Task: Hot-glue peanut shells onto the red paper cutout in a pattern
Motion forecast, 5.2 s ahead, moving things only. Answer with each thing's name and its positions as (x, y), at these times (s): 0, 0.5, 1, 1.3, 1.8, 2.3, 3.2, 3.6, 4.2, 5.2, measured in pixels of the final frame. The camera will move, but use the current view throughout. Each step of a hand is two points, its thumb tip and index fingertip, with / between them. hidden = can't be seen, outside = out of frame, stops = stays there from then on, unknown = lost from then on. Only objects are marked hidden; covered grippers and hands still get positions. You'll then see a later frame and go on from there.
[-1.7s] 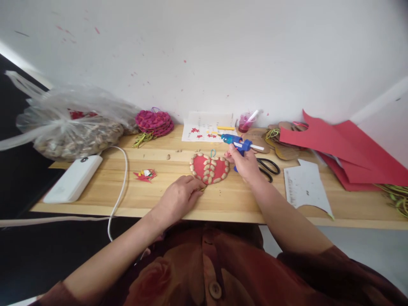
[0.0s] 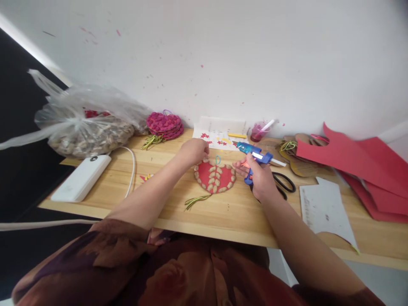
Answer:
left hand: (203, 155)/(206, 155) (201, 146)/(199, 148) (201, 155)/(202, 155) (200, 156)/(200, 155) (197, 172)/(197, 172) (201, 177)/(197, 179) (199, 179)/(202, 178) stops

